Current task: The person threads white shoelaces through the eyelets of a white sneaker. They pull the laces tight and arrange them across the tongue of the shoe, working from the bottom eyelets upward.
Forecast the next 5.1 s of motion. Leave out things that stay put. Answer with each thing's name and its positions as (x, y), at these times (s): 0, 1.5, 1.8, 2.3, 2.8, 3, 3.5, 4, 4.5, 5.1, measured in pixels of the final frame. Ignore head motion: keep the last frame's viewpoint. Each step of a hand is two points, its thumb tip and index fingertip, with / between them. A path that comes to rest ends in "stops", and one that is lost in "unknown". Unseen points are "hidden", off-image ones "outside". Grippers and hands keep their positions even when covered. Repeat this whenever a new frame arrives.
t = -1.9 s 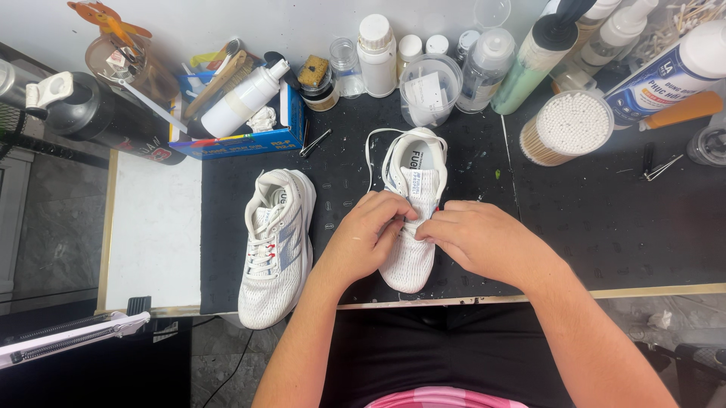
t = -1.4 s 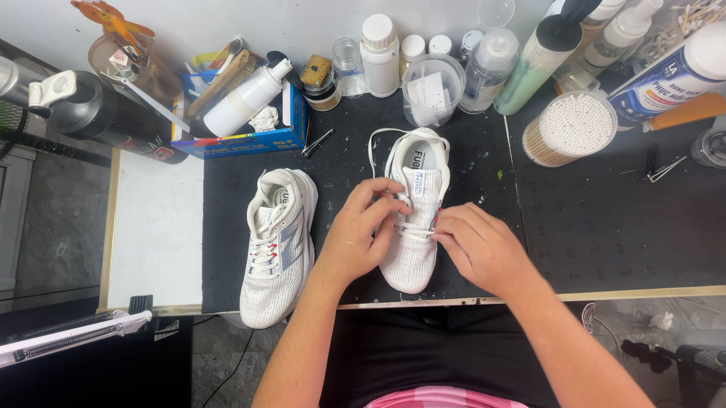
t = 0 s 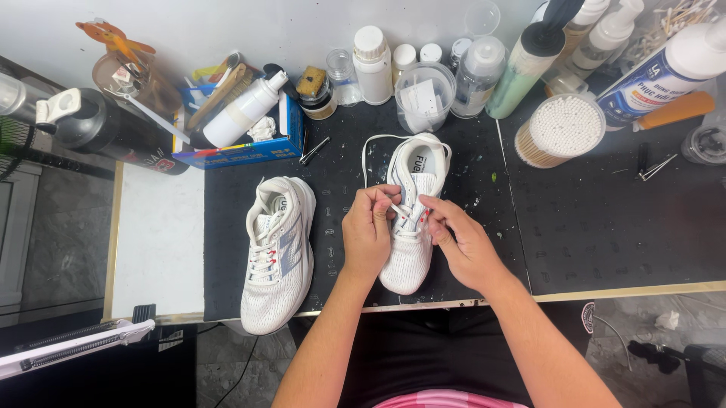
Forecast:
white sneaker: (413, 213) (425, 205) (420, 206) (421, 208) (425, 204) (427, 205) (426, 206) (419, 204) (431, 206) (433, 208)
white shoelace: (406, 222) (432, 218) (427, 214) (423, 208) (440, 226) (458, 219) (455, 219) (425, 212) (433, 218) (429, 229)
left hand: (384, 195)/(388, 203) (428, 177)/(416, 165) (431, 167)/(419, 171) (436, 164)/(420, 167) (439, 163)/(417, 163) (438, 164)/(414, 170) (391, 193)/(382, 183) (281, 178)/(291, 191) (315, 160)/(328, 182) (340, 213)/(321, 205)
right hand: (429, 225)/(420, 204) (417, 260)/(449, 170) (413, 261)/(442, 169) (413, 223)/(409, 210) (438, 265)/(472, 264) (519, 262)/(514, 256) (627, 190)/(658, 183) (444, 227)/(437, 206) (452, 227)/(450, 223) (456, 230)/(443, 226)

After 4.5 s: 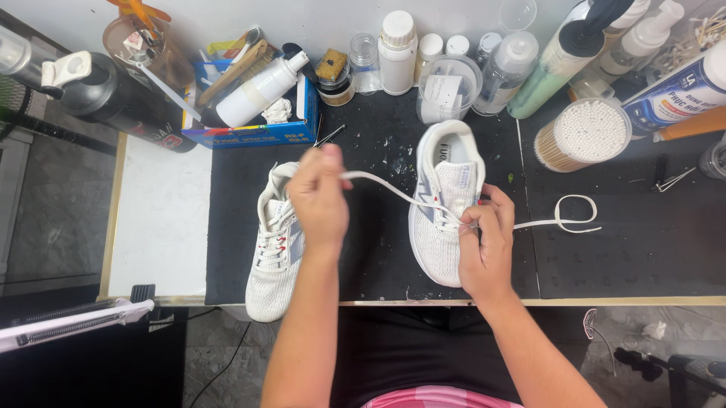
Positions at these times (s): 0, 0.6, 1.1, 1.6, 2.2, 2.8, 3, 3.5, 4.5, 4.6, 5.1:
white shoelace: (448, 215) (442, 227) (454, 229) (456, 228) (445, 219) (442, 218) (441, 215) (442, 212) (432, 213) (442, 220) (434, 217)
left hand: (332, 149)/(343, 173) (350, 205)/(331, 196) (411, 212)/(404, 196) (445, 219)/(435, 211) (439, 208)/(434, 202) (439, 209)/(436, 200) (433, 203)/(435, 194) (438, 197)/(438, 198) (352, 175)/(342, 168) (424, 219)/(409, 194) (423, 216)/(422, 207)
right hand: (465, 226)/(463, 221) (470, 229)/(457, 224) (441, 229)/(442, 218) (467, 218)/(469, 210) (453, 214)/(449, 203) (450, 211)/(456, 187) (447, 208)/(457, 192) (443, 207)/(453, 207) (427, 245)/(443, 205) (423, 247)/(439, 209) (435, 236)/(441, 216)

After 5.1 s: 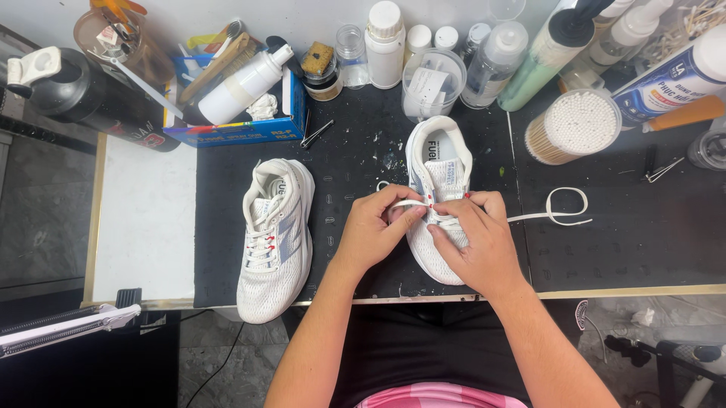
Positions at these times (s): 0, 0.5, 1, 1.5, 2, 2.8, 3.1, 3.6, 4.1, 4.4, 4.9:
white sneaker: (440, 202) (441, 203) (439, 204) (438, 204) (437, 205) (444, 202) (424, 207) (408, 209) (402, 203) stops
white shoelace: (430, 211) (430, 212) (429, 211) (429, 211) (437, 215) (477, 216) (483, 211) (518, 215) (447, 225) (430, 229) (415, 225)
left hand: (419, 210)/(418, 201) (401, 182)/(409, 194) (420, 213)/(423, 190) (424, 207)/(410, 200) (399, 157)/(390, 149) (451, 225)/(451, 215) (418, 225)/(414, 218) (402, 229)/(396, 224) (448, 253)/(443, 236) (433, 246)/(426, 238) (417, 235)/(411, 222)
right hand: (431, 230)/(437, 210) (438, 224)/(437, 209) (435, 218)/(437, 207) (435, 221)/(436, 205) (440, 235)/(465, 193) (507, 202)/(522, 207) (589, 190)/(594, 177) (713, 197)/(711, 198) (450, 254)/(455, 217) (431, 262)/(434, 216) (434, 229)/(429, 218)

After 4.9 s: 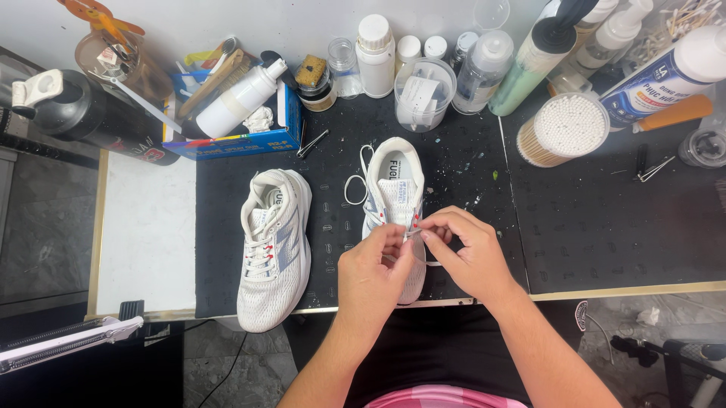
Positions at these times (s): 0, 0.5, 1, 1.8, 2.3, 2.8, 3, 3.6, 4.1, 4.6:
white sneaker: (395, 218) (390, 221) (392, 221) (395, 219) (391, 217) (393, 214) (396, 209) (403, 230) stops
white shoelace: (408, 232) (397, 231) (401, 230) (409, 231) (427, 216) (491, 179) (491, 172) (422, 215) (445, 217) (432, 219)
left hand: (410, 243)/(404, 230) (406, 249)/(403, 236) (405, 238)/(400, 236) (409, 236)/(406, 231) (423, 242)/(406, 217) (435, 229)/(413, 195) (437, 221)/(438, 195) (448, 172)/(460, 158) (453, 201)/(460, 181) (415, 223)/(406, 218)
right hand: (427, 236)/(422, 226) (421, 233)/(416, 224) (414, 235)/(419, 225) (420, 228)/(419, 218) (495, 168)/(494, 163) (704, 27)/(705, 26) (720, 15)/outside (441, 209)/(441, 202) (504, 157)/(503, 161) (444, 212)/(444, 223)

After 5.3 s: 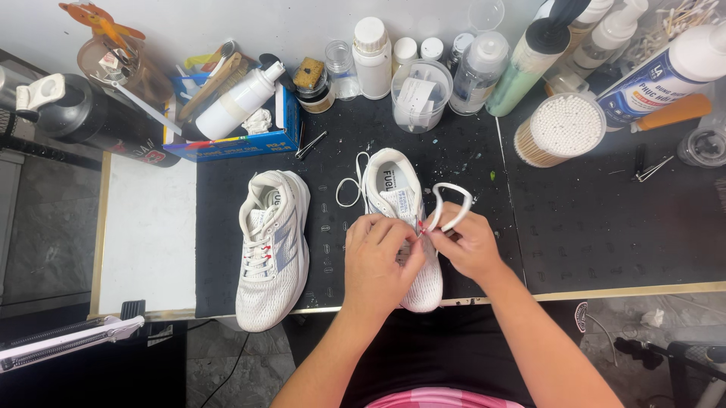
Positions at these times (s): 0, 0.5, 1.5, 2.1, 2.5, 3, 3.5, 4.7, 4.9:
white shoelace: (428, 226) (417, 232) (383, 234) (400, 224) (398, 225) (392, 234) (395, 235) (392, 232) (393, 228)
left hand: (418, 245)/(412, 241) (387, 227)/(378, 204) (336, 226)/(340, 208) (356, 162)/(361, 150) (374, 206)/(375, 186) (345, 216)/(351, 208) (373, 239)/(372, 226) (386, 226)/(380, 223) (391, 225)/(382, 224)
right hand: (430, 231)/(429, 228) (435, 223)/(430, 220) (344, 226)/(314, 192) (393, 178)/(390, 163) (402, 183)/(404, 173) (407, 306)/(389, 310) (401, 227)/(380, 218) (396, 226)/(392, 215) (398, 222)/(393, 215)

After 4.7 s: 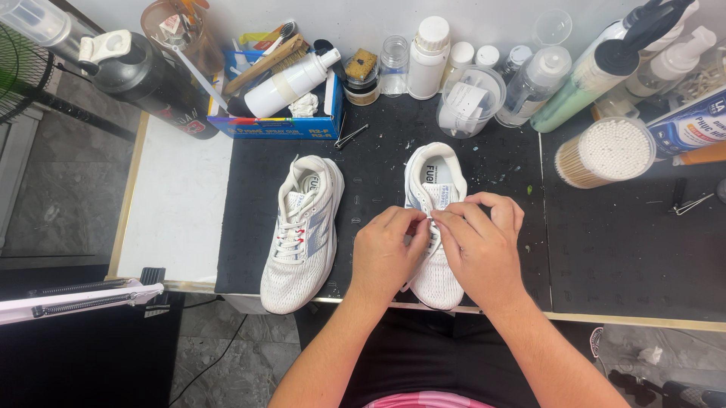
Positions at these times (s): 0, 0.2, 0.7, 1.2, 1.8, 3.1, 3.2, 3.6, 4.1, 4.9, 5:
white sneaker: (436, 226) (435, 224) (434, 225) (435, 225) (435, 224) (429, 215) (436, 222) (450, 230) stops
white shoelace: (433, 230) (435, 227) (430, 232) (429, 230) (426, 226) (409, 204) (405, 205) (394, 219) (409, 235) (450, 240) (449, 240)
left hand: (428, 223)/(422, 219) (432, 224)/(423, 221) (421, 221)/(416, 219) (420, 223)/(419, 217) (426, 226)/(426, 216) (312, 157)/(305, 163) (295, 156)/(287, 162) (191, 155)/(179, 166) (275, 172)/(274, 174) (441, 233)/(436, 226) (438, 231)/(434, 228)
right hand: (439, 225)/(437, 214) (441, 221)/(438, 213) (437, 231)/(441, 219) (435, 229)/(436, 216) (433, 231)/(428, 216) (417, 236)/(427, 212) (425, 238)/(435, 219) (453, 252)/(450, 234) (452, 246)/(454, 233) (457, 237)/(460, 234) (457, 239)/(461, 238)

